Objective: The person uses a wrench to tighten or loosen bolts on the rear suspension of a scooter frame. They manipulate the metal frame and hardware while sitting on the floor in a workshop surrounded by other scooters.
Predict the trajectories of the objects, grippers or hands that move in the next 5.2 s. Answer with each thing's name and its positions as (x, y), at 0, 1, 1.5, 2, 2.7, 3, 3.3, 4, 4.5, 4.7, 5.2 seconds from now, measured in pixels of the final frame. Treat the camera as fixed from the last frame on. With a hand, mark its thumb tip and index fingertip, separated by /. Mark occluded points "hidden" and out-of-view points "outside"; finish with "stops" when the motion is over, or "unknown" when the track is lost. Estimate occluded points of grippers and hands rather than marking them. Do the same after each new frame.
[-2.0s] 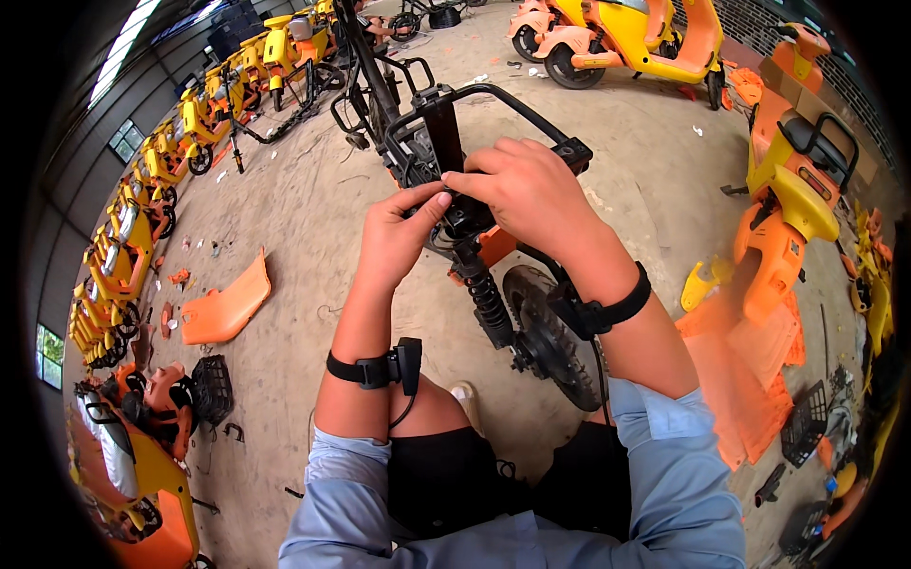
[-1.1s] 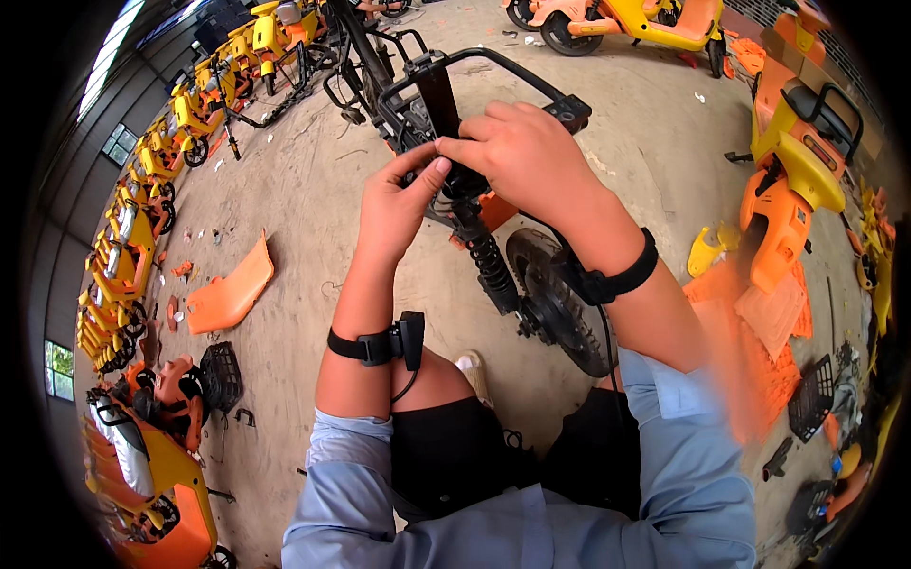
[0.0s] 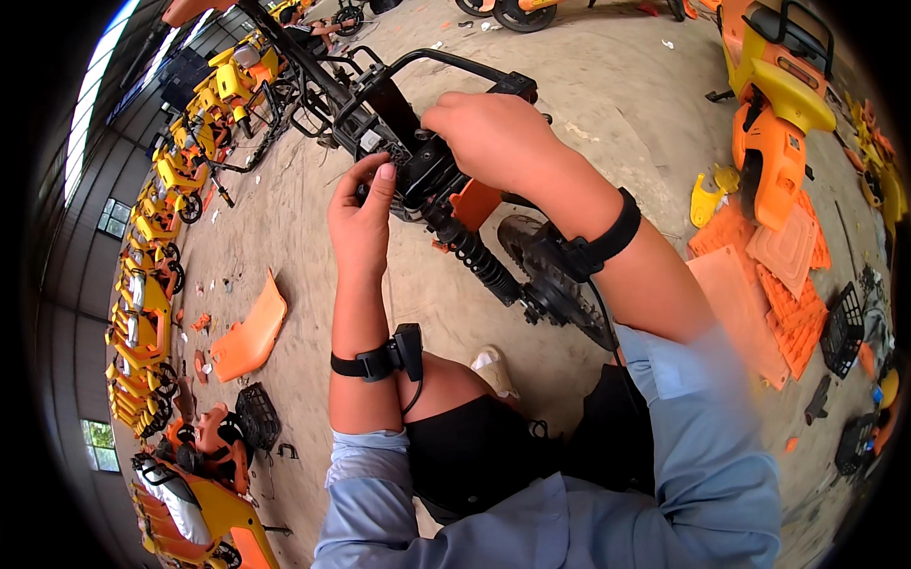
dark metal ring wrench: hidden hidden hidden hidden hidden hidden (425, 132) (398, 160) hidden hidden hidden
left hand: (386, 165)/(387, 157) (388, 162)/(389, 150) (389, 162)/(391, 156) (391, 167)/(390, 157) (402, 166)/(397, 157) (397, 165)/(396, 160) (398, 168)/(398, 160) (401, 174)/(394, 165) (400, 173)/(398, 160) (399, 173)/(401, 161) (408, 173)/(409, 159)
right hand: (458, 131)/(440, 130) (465, 135)/(442, 130) (463, 133)/(441, 129) (459, 132)/(441, 127) (462, 133)/(440, 128) (462, 135)/(440, 127) (463, 135)/(440, 126) (433, 147)/(402, 148) (434, 145)/(401, 160) (433, 142)/(401, 160) (428, 186)/(412, 173)

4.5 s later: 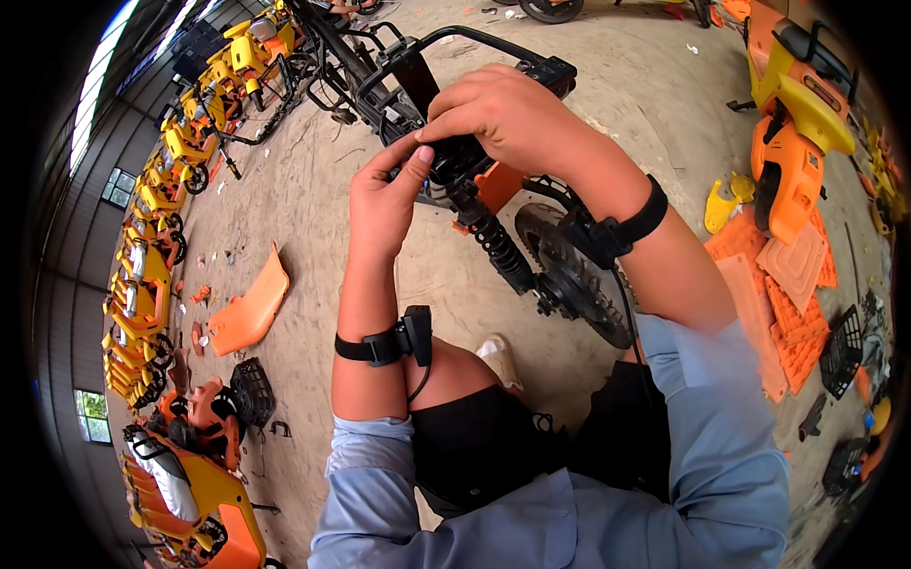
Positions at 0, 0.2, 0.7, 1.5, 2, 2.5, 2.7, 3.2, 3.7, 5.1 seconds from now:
dark metal ring wrench: hidden hidden hidden hidden (417, 100) (430, 132) (426, 139) (424, 141) hidden (429, 142)
left hand: (427, 149)/(425, 136) (426, 149)/(427, 137) (436, 149)/(437, 136) (439, 147)/(441, 129) stops
right hand: (467, 122)/(431, 135) (466, 119)/(431, 134) (458, 164)/(442, 149) (469, 115)/(424, 128) (469, 115)/(428, 97) (466, 112)/(429, 129) (475, 145)/(438, 134) (471, 129)/(422, 131) (471, 117)/(431, 128) (461, 154)/(463, 144)

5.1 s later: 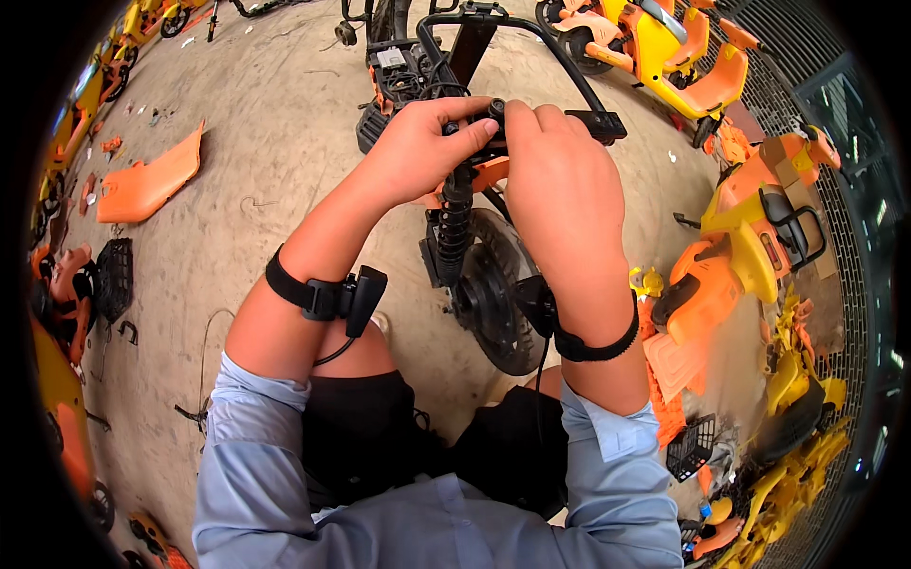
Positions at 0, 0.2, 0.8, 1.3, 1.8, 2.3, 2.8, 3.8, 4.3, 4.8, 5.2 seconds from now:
dark metal ring wrench: (498, 112) (548, 85) (512, 103) (556, 73) (519, 114) (512, 100) (506, 119) (514, 100) (531, 89) (530, 85) (518, 100)
right hand: (520, 143)/(527, 135) (565, 120)/(569, 104) (547, 110)/(525, 99) (571, 109)/(564, 82) (547, 122)/(534, 109) (559, 117)/(532, 95) (534, 167)/(543, 138) (557, 109)/(531, 95) (560, 134)/(553, 116) (572, 125)/(553, 95) (571, 125)/(545, 103)

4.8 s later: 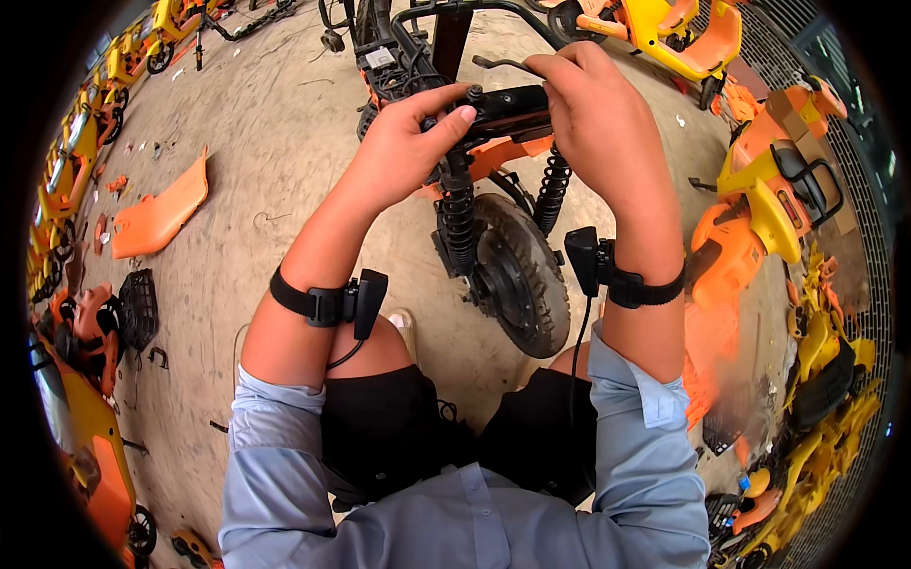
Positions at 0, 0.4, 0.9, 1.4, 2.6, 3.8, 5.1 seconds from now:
dark metal ring wrench: (505, 63) (497, 80) (497, 90) (494, 72) (505, 68) (509, 71) (482, 96)
right hand: (556, 97)/(531, 69) (556, 97)/(525, 78) (547, 107)/(529, 98) (555, 92)/(530, 77) (568, 104)/(538, 78) (558, 121)/(537, 84) (517, 154)/(499, 110)

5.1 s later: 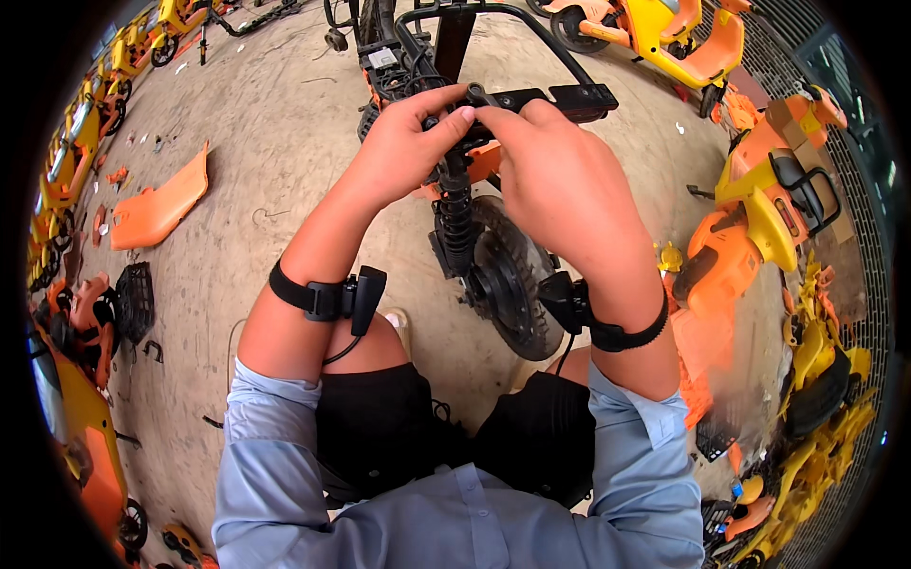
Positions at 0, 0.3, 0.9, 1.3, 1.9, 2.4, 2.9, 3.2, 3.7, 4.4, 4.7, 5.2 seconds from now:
dark metal ring wrench: (484, 98) (513, 70) (496, 86) (495, 74) (496, 84) (484, 97) (499, 92) (496, 88) (494, 71) (495, 90) (480, 98) (493, 91)
right hand: (517, 156)/(500, 112) (559, 112)/(536, 74) (557, 108)/(518, 80) (516, 150)/(523, 101) (559, 106)/(519, 78) (514, 141)/(515, 112) (564, 126)/(529, 90) (560, 112)/(522, 83) (528, 136)/(523, 95) (562, 115)/(522, 86) (503, 147)/(512, 110) (559, 116)/(521, 88)

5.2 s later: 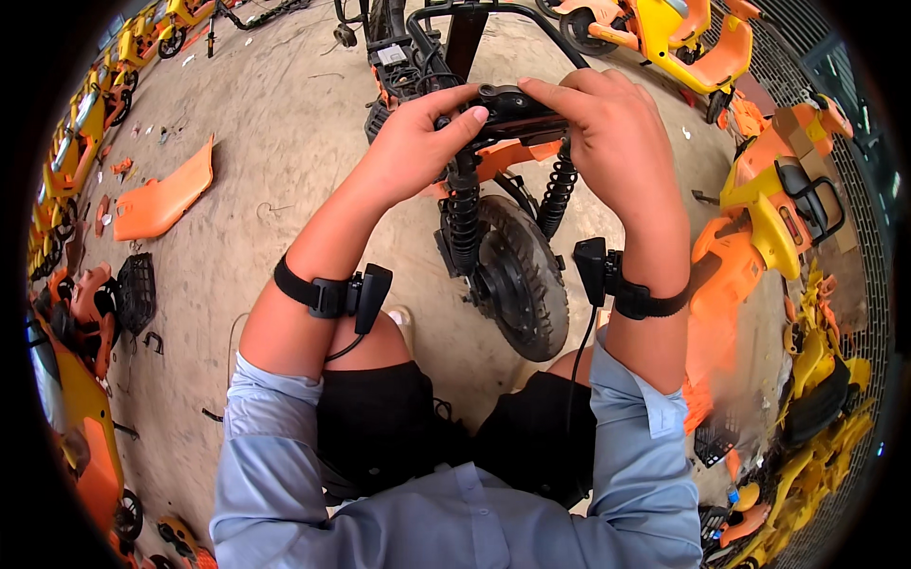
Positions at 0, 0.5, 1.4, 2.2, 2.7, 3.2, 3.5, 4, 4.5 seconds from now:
dark metal ring wrench: (505, 90) (488, 96) (507, 86) (508, 88) (493, 95) (506, 85) (507, 90) (521, 82) (505, 86)
right hand: (571, 117)/(534, 88) (518, 151)/(520, 115) (566, 105)/(531, 79) (572, 114)/(536, 85) (504, 163)/(524, 116) (570, 108)/(533, 83) (562, 121)/(538, 95) (573, 123)/(551, 93) (565, 103)/(529, 78)

